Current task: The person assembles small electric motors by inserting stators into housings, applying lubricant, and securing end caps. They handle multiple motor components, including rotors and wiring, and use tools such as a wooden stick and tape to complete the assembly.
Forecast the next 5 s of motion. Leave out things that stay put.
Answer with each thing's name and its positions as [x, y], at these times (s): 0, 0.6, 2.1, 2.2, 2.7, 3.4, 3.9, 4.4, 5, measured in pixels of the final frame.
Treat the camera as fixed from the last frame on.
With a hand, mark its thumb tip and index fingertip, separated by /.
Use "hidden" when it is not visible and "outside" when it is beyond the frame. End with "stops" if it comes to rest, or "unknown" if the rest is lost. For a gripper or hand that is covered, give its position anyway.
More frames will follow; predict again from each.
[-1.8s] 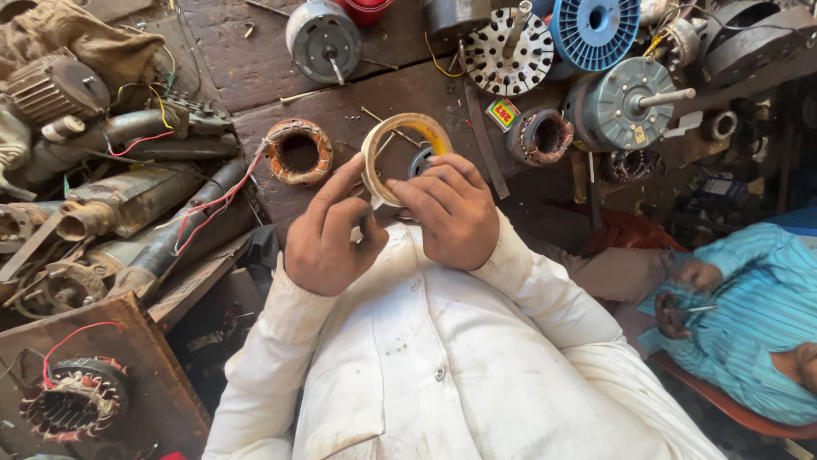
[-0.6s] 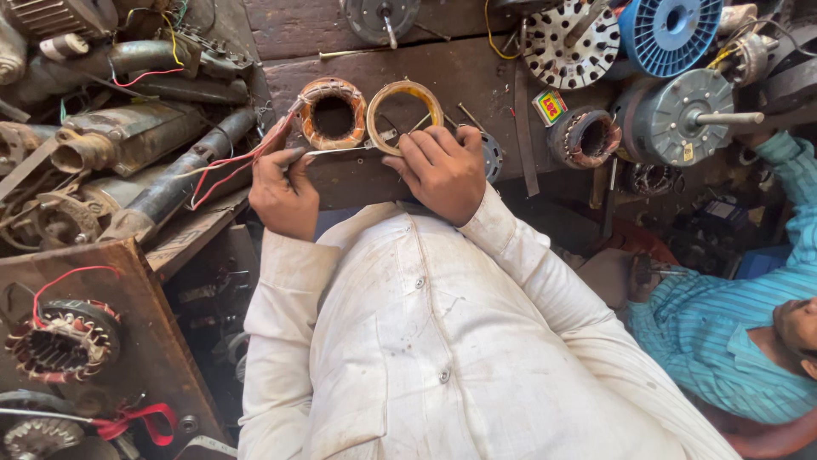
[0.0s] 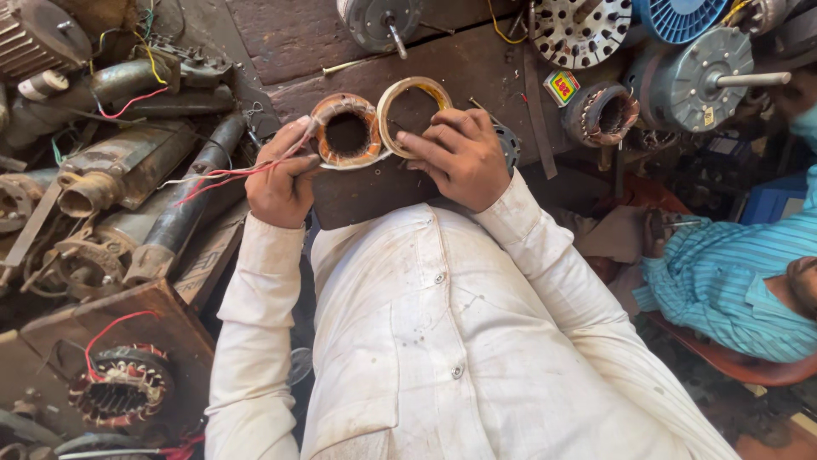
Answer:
masking tape roll: [415, 118] [409, 135] [486, 183] [497, 195] [557, 246] [553, 234] [500, 213] [519, 223] [532, 222]
copper-wound stator with lead wires: [346, 132] [338, 131] [431, 267] [435, 275] [429, 267] [440, 299] [433, 278] [446, 317] [448, 312]
left hand: [319, 157]/[307, 158] [376, 179]/[302, 147] [444, 293]/[405, 219] [440, 298]/[418, 227] [433, 331]/[353, 212] [438, 362]/[389, 218] [415, 313]/[401, 192] [470, 353]/[382, 254] [463, 344]/[426, 250]
right hand: [412, 168]/[403, 138] [404, 183]/[386, 145] [478, 244]/[467, 206] [479, 263]/[470, 209] [487, 293]/[527, 244] [532, 282]/[550, 239] [492, 272]/[485, 204] [463, 276]/[491, 241] [506, 274]/[515, 258]

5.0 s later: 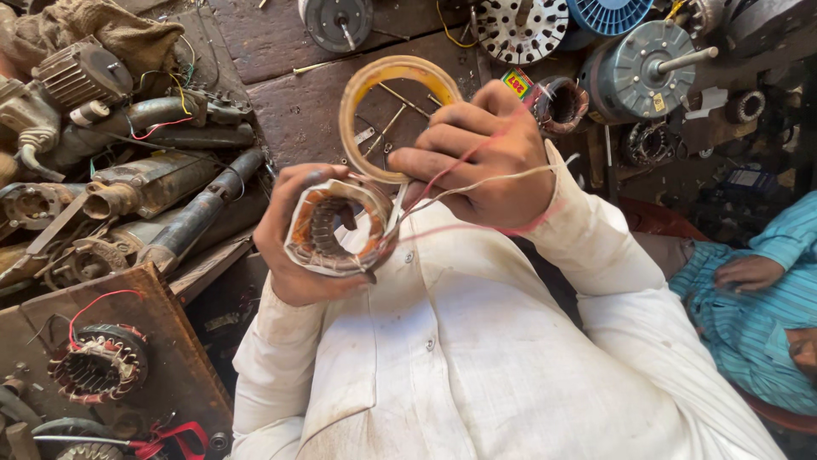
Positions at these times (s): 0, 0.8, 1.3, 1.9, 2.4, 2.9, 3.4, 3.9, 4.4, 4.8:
masking tape roll: [401, 119] [302, 88] [283, 82] [283, 82] [283, 82] [283, 82] [283, 82] [283, 82] [283, 82] [284, 73]
copper-wound stator with lead wires: [340, 225] [328, 215] [323, 201] [359, 191] [365, 162] [333, 157] [249, 122] [225, 119] [272, 140] [274, 144]
left hand: [372, 276]/[325, 171] [369, 281]/[302, 158] [392, 214]/[288, 156] [406, 203]/[354, 172] [353, 181]/[320, 97] [320, 163]/[288, 111] [209, 146]/[228, 102] [169, 175]/[214, 121] [235, 207]/[236, 192] [239, 202]/[239, 190]
right hand: [403, 193]/[395, 162] [320, 122]/[307, 109] [396, 199]/[320, 154] [376, 163]/[349, 147] [371, 130]/[349, 117] [328, 169]/[315, 140] [309, 123]/[297, 67] [291, 180]/[252, 131] [310, 175]/[270, 164] [339, 103]/[304, 81]

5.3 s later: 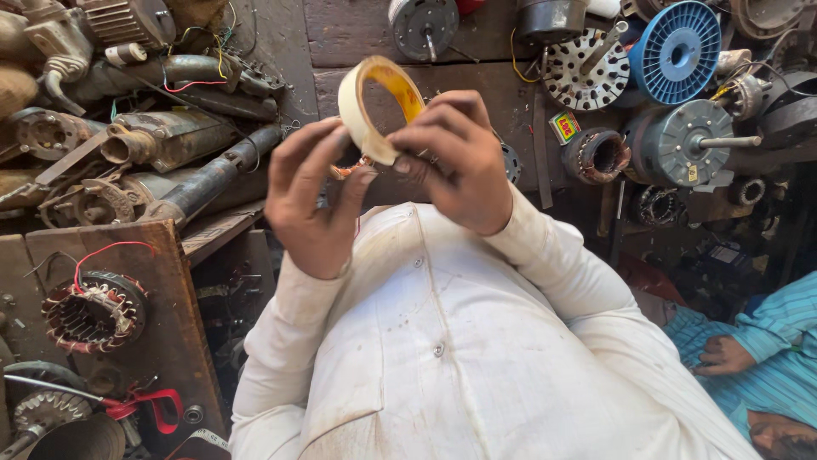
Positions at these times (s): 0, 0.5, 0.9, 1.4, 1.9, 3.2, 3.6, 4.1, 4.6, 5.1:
masking tape roll: [382, 109] [390, 144] [391, 155] [395, 154] [404, 164] [382, 111] [379, 113] [384, 113] [378, 135] [412, 105]
copper-wound stator with lead wires: [350, 164] [350, 164] [350, 164] [350, 164] [350, 164] [319, 136] [317, 135] [322, 135] [313, 130] [338, 155]
left hand: [364, 166]/[337, 135] [352, 176]/[339, 170] [366, 198]/[343, 179] [365, 195]/[340, 181] [359, 198]/[348, 191] [307, 167]/[294, 169] [310, 157]/[288, 152] [321, 165]/[297, 146] [363, 132]/[281, 125] [385, 170]/[304, 139]
right hand: [396, 162]/[395, 135] [380, 208]/[370, 174] [386, 219]/[377, 186] [387, 212]/[382, 182] [391, 221]/[382, 181] [384, 157]/[385, 134] [389, 159]/[370, 133] [388, 162]/[370, 136] [393, 178]/[360, 149] [414, 157]/[393, 122]

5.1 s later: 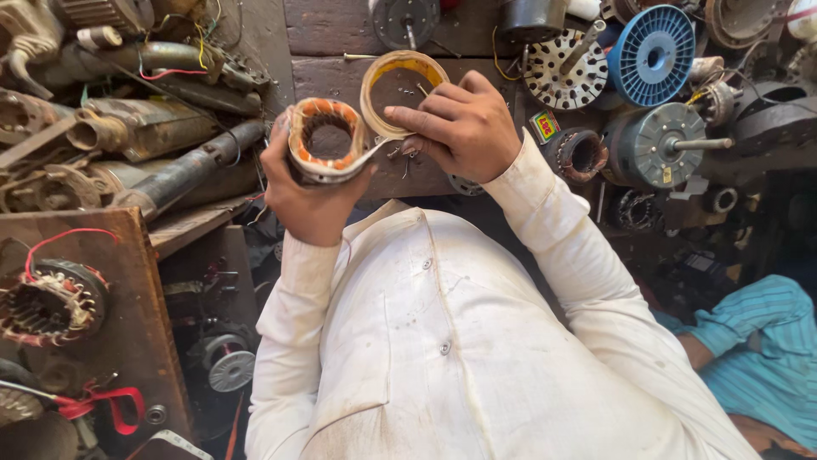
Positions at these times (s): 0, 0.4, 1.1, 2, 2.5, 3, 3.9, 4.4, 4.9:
masking tape roll: [405, 95] [397, 93] [445, 152] [434, 170] [458, 101] [352, 103] [381, 29] outside outside
copper-wound stator with lead wires: [327, 141] [363, 190] [357, 182] [302, 146] [356, 207] [454, 285] [267, 136] [273, 117] [342, 129]
left hand: [374, 161]/[292, 123] [394, 227]/[351, 157] [361, 241]/[327, 135] [384, 197]/[259, 112] [401, 259]/[333, 153] [436, 306]/[439, 229] [307, 198]/[241, 86] [333, 159]/[232, 67] [378, 171]/[311, 66]
right hand: [404, 148]/[385, 111] [417, 165]/[386, 112] [401, 226]/[416, 154] [405, 242]/[424, 201] [443, 182]/[462, 145] [381, 103]/[377, 110] [400, 82]/[385, 66] [431, 32]/outside [333, 179]/[333, 71]

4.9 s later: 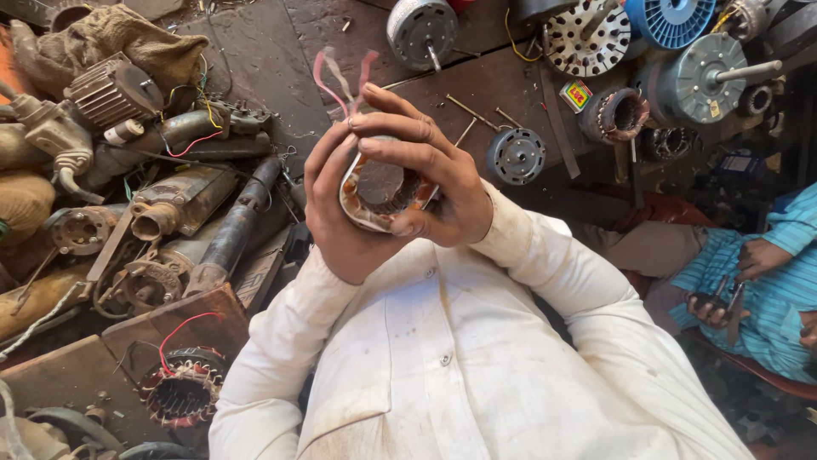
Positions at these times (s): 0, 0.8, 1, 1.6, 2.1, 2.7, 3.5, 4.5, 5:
copper-wound stator with lead wires: [387, 185] [481, 209] [495, 214] [512, 204] [531, 160] [420, 151] [353, 139] [388, 129] [388, 129]
grey metal motor end cap: [516, 156] [516, 156] [516, 156] [516, 156] [516, 156] [516, 156] [516, 156] [511, 134] [421, 152]
left hand: [427, 207]/[344, 140] [473, 233]/[479, 166] [490, 233]/[495, 180] [524, 193]/[501, 182] [528, 164]/[513, 159] [415, 196]/[352, 94] [263, 98]/[292, 100] [351, 120]/[312, 82] [434, 185]/[399, 130]
right hand: [398, 240]/[368, 140] [466, 260]/[510, 158] [501, 276]/[548, 164] [525, 207]/[530, 158] [534, 189]/[573, 103] [438, 224]/[435, 94] [373, 168]/[329, 128] [492, 166]/[545, 104] [430, 190]/[440, 167]

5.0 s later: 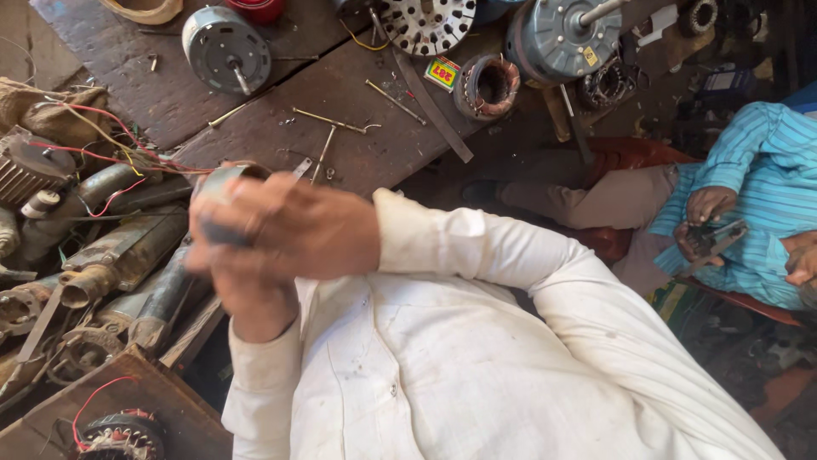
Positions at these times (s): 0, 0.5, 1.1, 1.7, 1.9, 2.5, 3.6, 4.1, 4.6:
grey metal motor end cap: [227, 211] [113, 239] [111, 188] [141, 184] [147, 186] [174, 207] [180, 220] [199, 214] [230, 181]
left hand: [241, 245]/[203, 191] [26, 287]/[60, 216] [8, 214]/[53, 165] [27, 196]/[74, 150] [42, 193]/[87, 151] [82, 218]/[114, 171] [118, 232]/[136, 189] [186, 231]/[124, 194] [152, 236]/[113, 203]
right hand: [251, 247]/[201, 238] [146, 134]/[126, 96] [67, 166]/[45, 148] [99, 174]/[88, 163] [115, 186]/[98, 176] [154, 195]/[131, 178] [188, 213]/[157, 198] [217, 253]/[152, 197] [235, 228]/[206, 144]

